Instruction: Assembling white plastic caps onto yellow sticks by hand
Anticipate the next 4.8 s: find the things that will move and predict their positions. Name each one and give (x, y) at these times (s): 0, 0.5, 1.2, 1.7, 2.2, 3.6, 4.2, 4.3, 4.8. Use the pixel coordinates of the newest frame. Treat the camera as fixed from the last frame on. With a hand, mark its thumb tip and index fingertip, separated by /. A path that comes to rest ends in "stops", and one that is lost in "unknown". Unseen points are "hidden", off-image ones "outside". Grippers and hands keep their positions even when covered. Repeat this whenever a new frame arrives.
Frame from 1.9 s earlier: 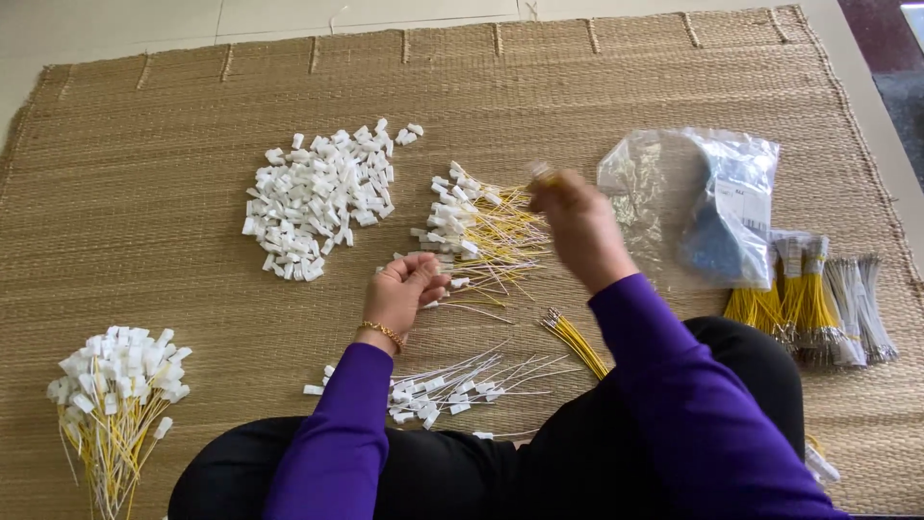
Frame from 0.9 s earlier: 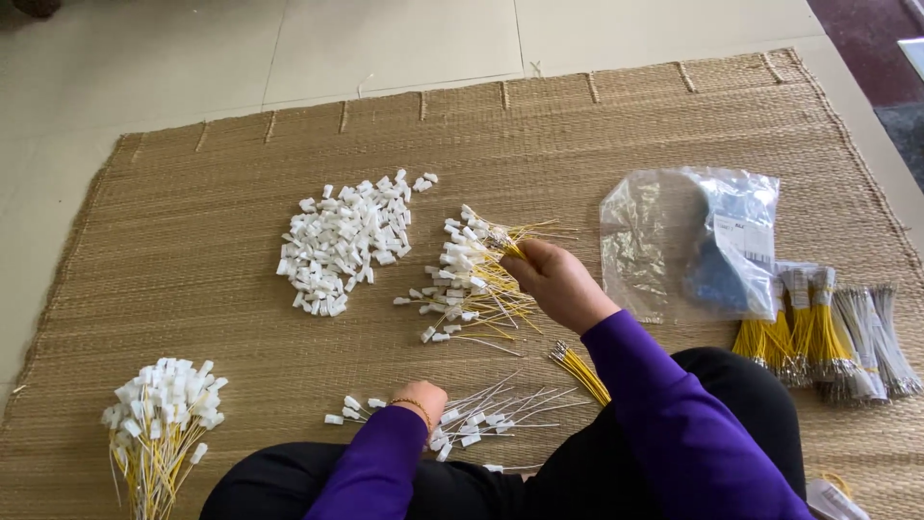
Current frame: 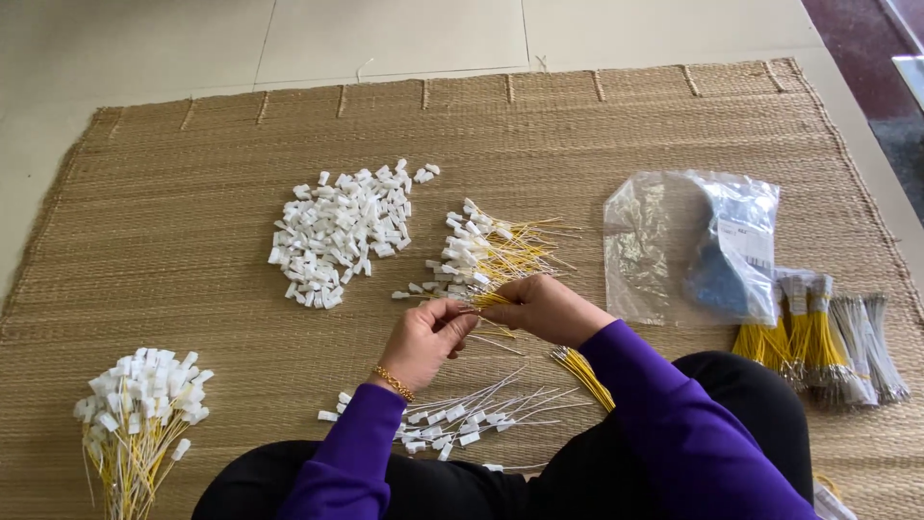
bunch of yellow wires: (492, 299) (496, 288) (503, 282) (502, 280) (494, 283) (542, 229) (532, 241) (525, 246) (488, 294)
left hand: (474, 320)/(470, 317) (465, 307)/(466, 308) (447, 298)/(451, 293) (445, 298)/(449, 296) (445, 298)/(450, 297) (445, 308)/(440, 308) (406, 382)/(405, 385) (407, 379)/(406, 383) (412, 364)/(412, 371)
right hand: (487, 318)/(498, 323) (480, 311)/(495, 318) (493, 310)/(499, 310) (495, 308)/(496, 304) (489, 310)/(495, 300) (535, 244)/(531, 245) (523, 252)/(535, 262) (519, 259)/(528, 267) (494, 306)/(502, 324)

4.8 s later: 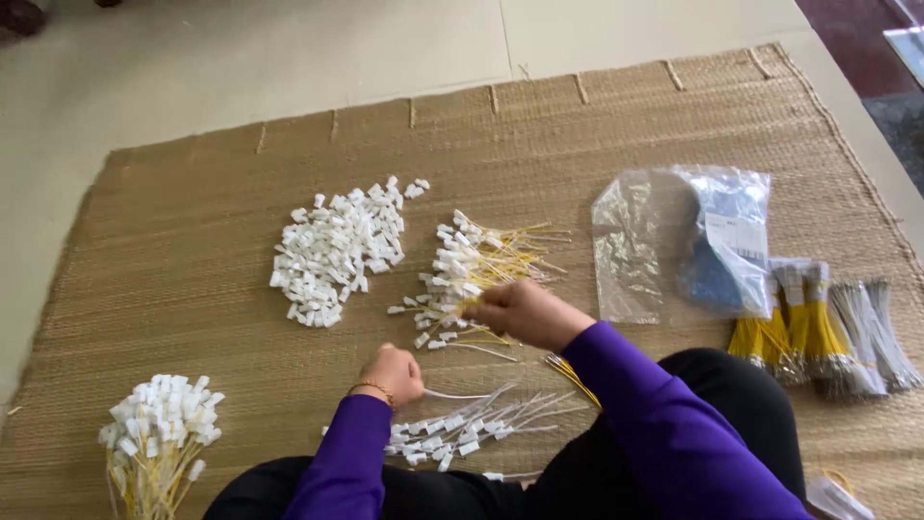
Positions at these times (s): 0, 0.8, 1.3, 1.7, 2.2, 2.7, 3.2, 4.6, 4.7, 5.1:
white cap with wire: (423, 390) (438, 331) (433, 326) (432, 322) (429, 324) (435, 323) (434, 322) (437, 318) stops
left hand: (417, 377)/(418, 384) (435, 324)/(438, 327) (425, 329)/(428, 312) (418, 323)/(423, 307) (418, 323)/(422, 306) (424, 323)/(425, 309) (422, 322)/(424, 307) (423, 319)/(423, 308) (426, 319)/(426, 311) (432, 315)/(436, 309)
right hand: (478, 316)/(488, 333) (457, 328)/(473, 333) (461, 317)/(476, 314) stops

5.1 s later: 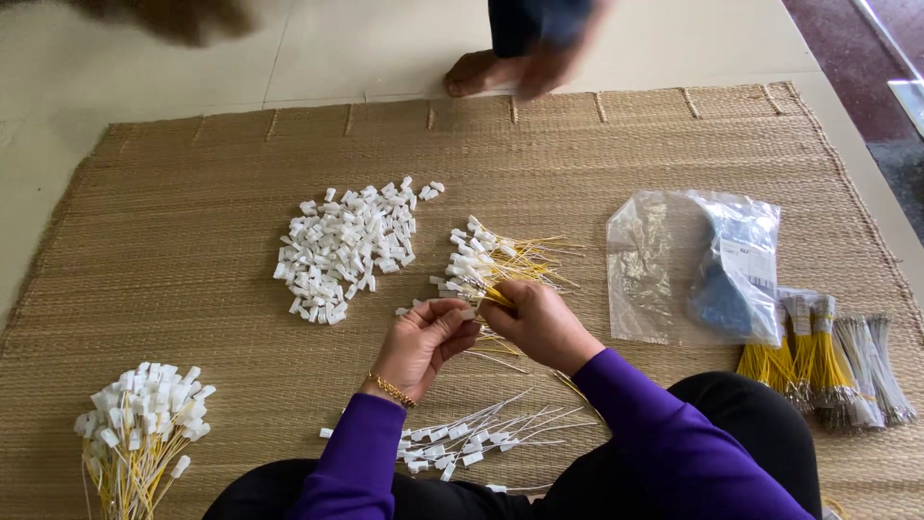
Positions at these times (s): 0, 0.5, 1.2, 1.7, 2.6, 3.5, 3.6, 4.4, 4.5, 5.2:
bunch of yellow wires: (495, 295) (561, 236) (530, 241) (504, 281) (490, 294) (495, 287) (496, 288) (495, 282) (500, 273) (503, 276)
white cap with wire: hidden hidden hidden (470, 330) (468, 304) (463, 298) (463, 299) (464, 299) (463, 299) (454, 295)
left hand: (456, 312)/(460, 305) (448, 301)/(447, 292) (440, 425)/(444, 419) (459, 334)/(473, 323) (463, 304)/(463, 303) (460, 298)/(459, 300) (461, 299)/(460, 301) (461, 301)/(461, 304) (463, 301)/(462, 303) (443, 290)/(447, 287)
right hand: (488, 317)/(500, 315) (550, 243)/(552, 256) (521, 254)/(527, 263) (490, 296)/(513, 321) (481, 312)/(495, 329) (481, 309)/(488, 317) (479, 310)/(488, 316) (479, 305)/(480, 302) (479, 294)/(482, 294) (487, 298)/(503, 307)

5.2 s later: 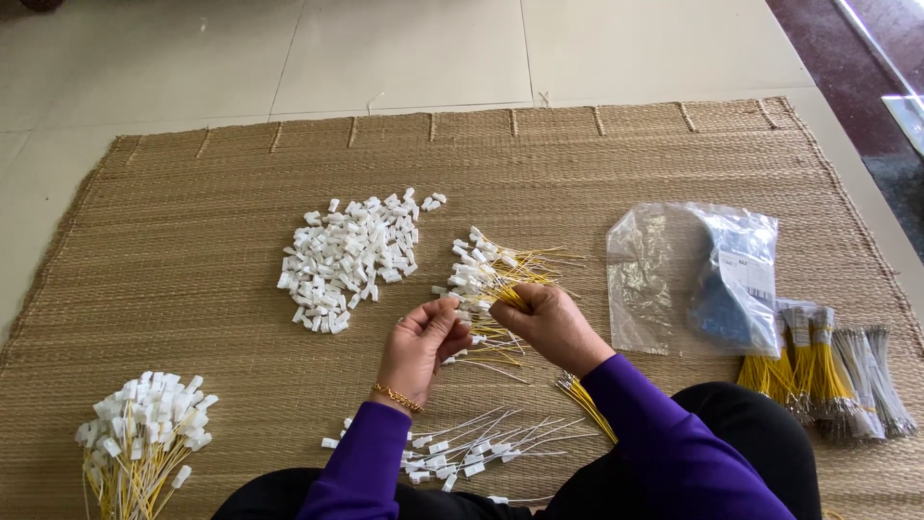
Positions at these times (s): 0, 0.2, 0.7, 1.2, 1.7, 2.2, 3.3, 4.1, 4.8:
bunch of yellow wires: (508, 295) (508, 297) (506, 303) (504, 305) (498, 306) (496, 307) (551, 244) (491, 304) (495, 299)
left hand: (450, 309)/(453, 305) (443, 307)/(450, 306) (434, 302)/(446, 311) (441, 307)/(449, 315) (443, 307)/(453, 316) (445, 307)/(454, 314) (395, 414)/(394, 415) (453, 321)/(458, 321) (450, 319)/(456, 315)
right hand: (493, 317)/(508, 325) (496, 320)/(507, 327) (490, 327)/(505, 333) (489, 326)/(506, 338) (488, 329)/(496, 320) (481, 330)/(489, 319) (540, 252)/(541, 271) (480, 326)/(487, 334) (482, 322)/(499, 333)

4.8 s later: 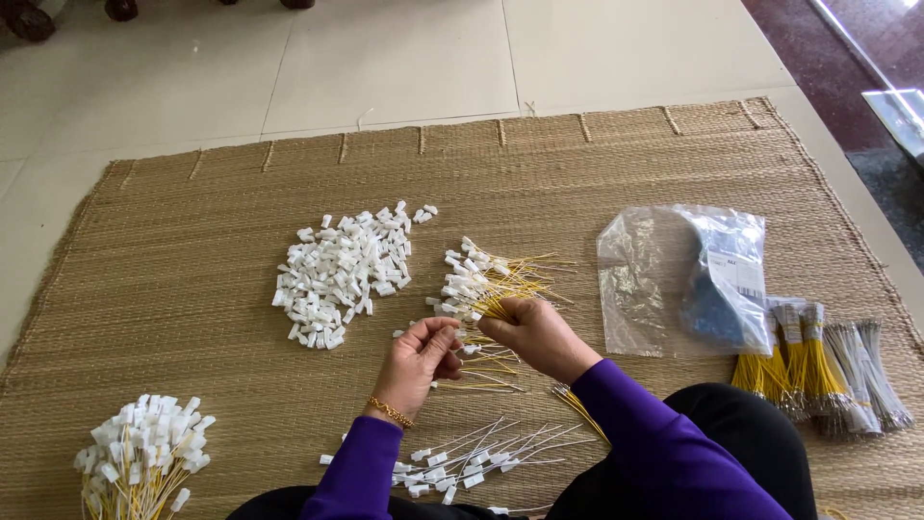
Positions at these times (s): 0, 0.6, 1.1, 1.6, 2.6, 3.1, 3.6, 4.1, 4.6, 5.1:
bunch of yellow wires: (494, 308) (492, 309) (492, 306) (492, 304) (486, 316) (483, 304) (498, 278) (494, 292) (465, 318) (473, 312)
white cap with wire: hidden hidden hidden hidden hidden hidden hidden (438, 382) (449, 332) (448, 329)
left hand: (451, 329)/(457, 325) (453, 327)/(458, 325) (444, 323)/(452, 324) (439, 319)/(453, 325) (450, 323)/(459, 334) (446, 314)/(453, 320) (406, 465)/(411, 454) (429, 387)/(435, 386) (444, 335)/(445, 332) (442, 331)/(442, 327)
right hand: (482, 330)/(499, 340) (481, 331)/(493, 342) (487, 328)/(507, 336) (486, 325)/(500, 330) (479, 338)/(499, 340) (478, 318)/(488, 327) (493, 290)/(492, 300) (490, 302)/(493, 321) (464, 332)/(470, 343) (461, 333)/(479, 341)

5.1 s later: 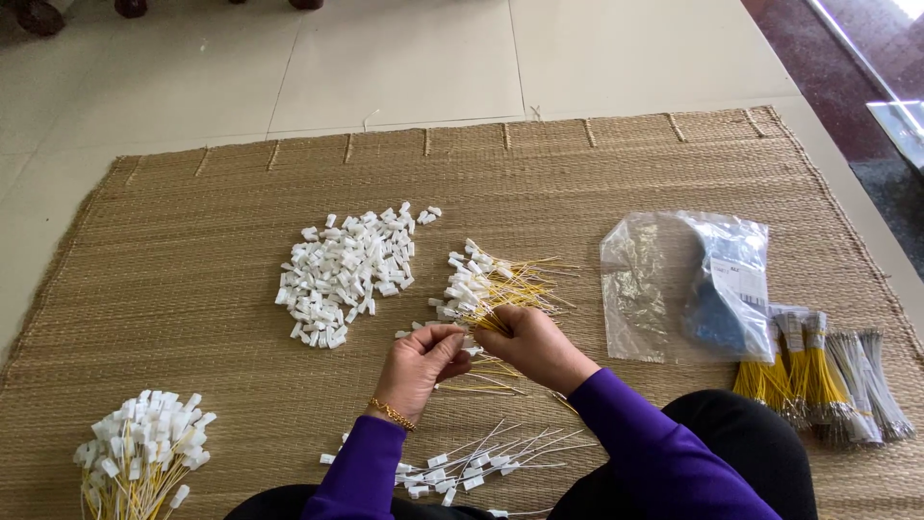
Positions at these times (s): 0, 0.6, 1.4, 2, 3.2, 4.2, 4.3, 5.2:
left hand: (459, 338)/(459, 334) (445, 332)/(450, 327) (441, 331)/(450, 326) (443, 330)/(452, 326) (441, 327)/(447, 323) (443, 328)/(449, 324) stops
right hand: (479, 342)/(496, 350) (490, 341)/(509, 337) stops

